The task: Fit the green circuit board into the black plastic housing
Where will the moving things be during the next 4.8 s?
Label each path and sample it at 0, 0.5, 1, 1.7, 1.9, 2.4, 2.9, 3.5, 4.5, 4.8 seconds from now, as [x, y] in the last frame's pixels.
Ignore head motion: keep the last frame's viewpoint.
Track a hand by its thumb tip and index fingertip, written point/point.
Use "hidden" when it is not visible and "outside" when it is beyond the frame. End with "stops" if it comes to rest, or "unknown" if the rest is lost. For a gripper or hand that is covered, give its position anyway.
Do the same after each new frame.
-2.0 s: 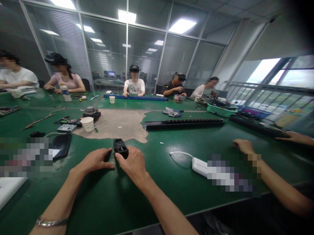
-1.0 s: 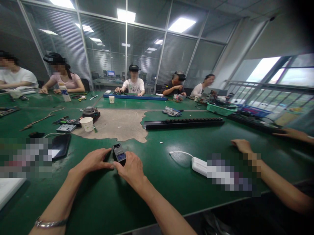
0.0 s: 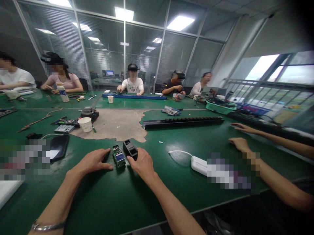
black plastic housing: [130, 149] [131, 150] [120, 148] [118, 155] [118, 155] [121, 145] [131, 149] [132, 150] [118, 152] [117, 155]
right hand: [131, 156]/[136, 152] [132, 156]/[137, 153] [118, 154]/[125, 153] [116, 166]/[125, 158] [115, 165]/[124, 158] [121, 152]/[126, 149] [131, 155]/[136, 152] [132, 157]/[137, 151] [116, 160]/[123, 156] [117, 166]/[125, 158]

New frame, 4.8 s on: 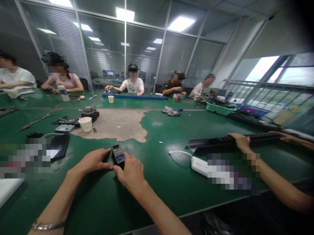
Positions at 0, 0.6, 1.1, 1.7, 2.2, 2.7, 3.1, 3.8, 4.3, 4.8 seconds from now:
black plastic housing: [118, 155] [118, 155] [130, 144] [131, 149] [132, 149] [121, 148] [118, 151] [118, 154] [118, 154] [123, 142]
right hand: [117, 166]/[125, 158] [117, 164]/[123, 158] [131, 151]/[134, 146] [132, 158]/[138, 147] [133, 155]/[135, 151] [120, 155]/[125, 151] [117, 159]/[124, 155] [117, 164]/[124, 157] [116, 163]/[123, 158] [123, 149]/[127, 147]

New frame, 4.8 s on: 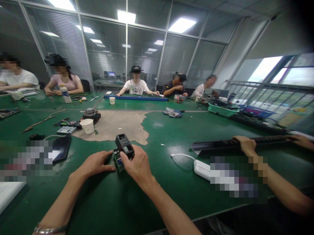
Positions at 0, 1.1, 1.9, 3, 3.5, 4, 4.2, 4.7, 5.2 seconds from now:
black plastic housing: [125, 146] [133, 151] [119, 155] [118, 158] [130, 146] [131, 155] [131, 154] [126, 148] [118, 155]
left hand: [114, 167]/[115, 151] [114, 167]/[115, 151] [112, 167]/[113, 151] [111, 155]/[112, 151] [111, 156]/[113, 151] [112, 157]/[114, 152] stops
right hand: [124, 153]/[129, 150] [134, 158]/[138, 154] [117, 161]/[125, 158] [118, 166]/[123, 160] [131, 153]/[134, 148] [132, 163]/[138, 150] [132, 162]/[138, 150] [127, 155]/[130, 152] [117, 162]/[123, 155]

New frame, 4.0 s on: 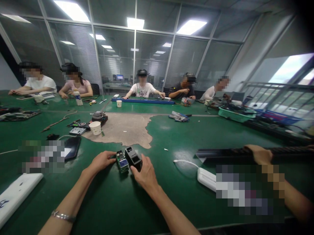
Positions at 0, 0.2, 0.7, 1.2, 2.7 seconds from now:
black plastic housing: [133, 158] [134, 157] [129, 151] [121, 157] [136, 154]
right hand: [134, 166]/[141, 153] [134, 165]/[140, 153] [129, 158]/[132, 155] [120, 164]/[126, 158] [136, 161]/[139, 154]

